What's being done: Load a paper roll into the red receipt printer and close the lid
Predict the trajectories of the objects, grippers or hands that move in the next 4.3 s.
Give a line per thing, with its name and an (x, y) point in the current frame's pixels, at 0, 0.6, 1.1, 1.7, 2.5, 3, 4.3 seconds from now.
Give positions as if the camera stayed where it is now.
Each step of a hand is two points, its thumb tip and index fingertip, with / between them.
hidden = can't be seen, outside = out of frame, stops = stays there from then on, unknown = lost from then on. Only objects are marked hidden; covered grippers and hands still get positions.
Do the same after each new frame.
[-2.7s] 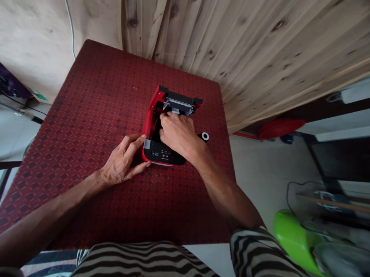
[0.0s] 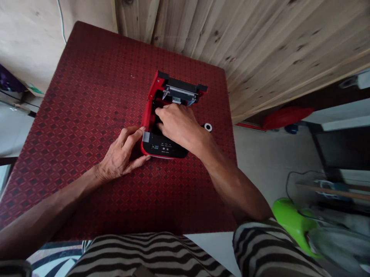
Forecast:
black paper roll with white end: hidden (161, 124) (163, 124) (243, 96) (206, 109) stops
black paper roll with white end: (207, 128) (207, 128) (207, 128) (207, 128) (207, 128) (212, 129) (167, 121)
left hand: (148, 157)/(146, 129) (148, 157)/(146, 129) (148, 157)/(146, 129) (147, 155)/(145, 127) (145, 153)/(146, 125) (145, 154)/(145, 126) (158, 145)/(160, 141)
right hand: (163, 120)/(157, 120) (163, 122)/(158, 121) (163, 125)/(158, 121) (234, 97)/(240, 86) (205, 110)/(204, 106) (214, 133)/(212, 121) (161, 125)/(158, 120)

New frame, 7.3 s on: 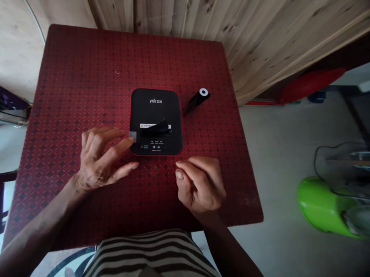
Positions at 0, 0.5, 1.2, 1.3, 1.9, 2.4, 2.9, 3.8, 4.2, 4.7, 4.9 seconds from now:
black paper roll with white end: (199, 97) (199, 97) (199, 97) (199, 97) (199, 97) (199, 97) (199, 97) (199, 97) (199, 97) (199, 97) (210, 93)
black paper roll with white end: (153, 123) (153, 123) (153, 123) (153, 123) (153, 123) (152, 122) (153, 120) (202, 123) (196, 122) stops
left hand: (135, 159)/(135, 141) (138, 156)/(136, 139) (138, 155)/(133, 142) (138, 155)/(134, 141) (126, 156)/(118, 125) (127, 154)/(125, 128) (129, 154)/(128, 128) (129, 152)/(129, 127) stops
right hand: (179, 171)/(175, 165) (169, 168)/(164, 171) (175, 167)/(171, 171) (177, 167)/(173, 170) (162, 111)/(151, 118) (156, 120)/(150, 125) (154, 122)/(152, 124) (199, 128)/(202, 120) (200, 127)/(203, 115) (195, 104)/(196, 92) (204, 99)/(209, 91)

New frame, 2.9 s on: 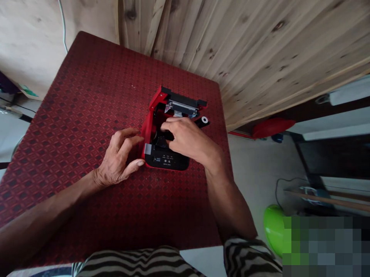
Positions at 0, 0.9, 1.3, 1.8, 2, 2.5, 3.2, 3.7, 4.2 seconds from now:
black paper roll with white end: (201, 122) (201, 122) (201, 122) (202, 121) (213, 120) (206, 162) (183, 155) (170, 138) (163, 133)
black paper roll with white end: (165, 135) (206, 145) (202, 143) stops
left hand: (143, 163)/(144, 138) (142, 160)/(145, 137) (143, 161)/(147, 136) (144, 161)/(147, 136) (143, 160)/(147, 136) (193, 186)/(180, 164) (156, 174)/(154, 184) (159, 165)/(149, 173) (147, 155)/(139, 163)
right hand: (164, 136)/(161, 138) (201, 148)/(203, 141) (202, 148)/(204, 137) (197, 127)/(199, 116) (207, 124)/(211, 118) (193, 172)/(199, 155) (188, 163)/(179, 148) (166, 139)/(162, 134) (172, 135)/(161, 130)

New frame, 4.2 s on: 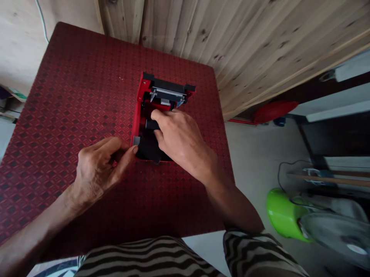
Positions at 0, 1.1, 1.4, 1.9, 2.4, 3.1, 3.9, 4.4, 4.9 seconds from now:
red and black receipt printer: (160, 119) (160, 119) (160, 119) (162, 124) (161, 127) (159, 122) stops
black paper roll with white end: (153, 124) (151, 127) (159, 129) (159, 129) (159, 129) (159, 129) (159, 129) (159, 129) (152, 126)
left hand: (134, 147)/(127, 157) (133, 146)/(125, 156) (117, 98)/(112, 99) (160, 81)/(161, 84) (155, 157)/(157, 133) (144, 166)/(141, 144) (145, 158)/(142, 140) (145, 159)/(143, 139) (133, 163)/(121, 126)
right hand: (162, 126)/(151, 121) (156, 123)/(150, 125) (151, 158)/(152, 144) (166, 150)/(155, 149) (164, 152)/(157, 150) (153, 178)/(158, 190) (152, 174)/(156, 185) (171, 173)/(174, 186) (159, 118)/(149, 123)

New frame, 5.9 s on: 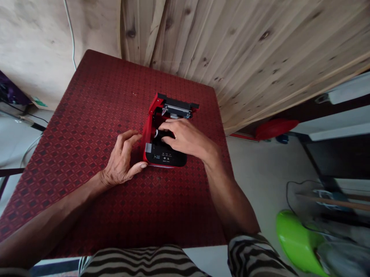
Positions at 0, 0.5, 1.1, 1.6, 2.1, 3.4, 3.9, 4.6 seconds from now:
black paper roll with white end: (164, 135) (217, 133) (203, 127) stops
black paper roll with white end: (200, 143) (200, 143) (200, 143) (200, 143) (225, 149) (161, 133) (160, 134) (169, 137)
left hand: (147, 165)/(142, 135) (145, 163)/(143, 135) (146, 161)/(146, 135) (146, 161)/(145, 134) (150, 169)/(143, 133) (155, 150)/(159, 146) (157, 146)/(160, 144) (178, 102)/(175, 93)
right hand: (164, 136)/(157, 136) (209, 140)/(212, 125) (199, 130)/(201, 125) (196, 150)/(202, 137) (213, 155)/(215, 145) (164, 132)/(160, 134) (166, 132)/(159, 135) (172, 152)/(167, 153)

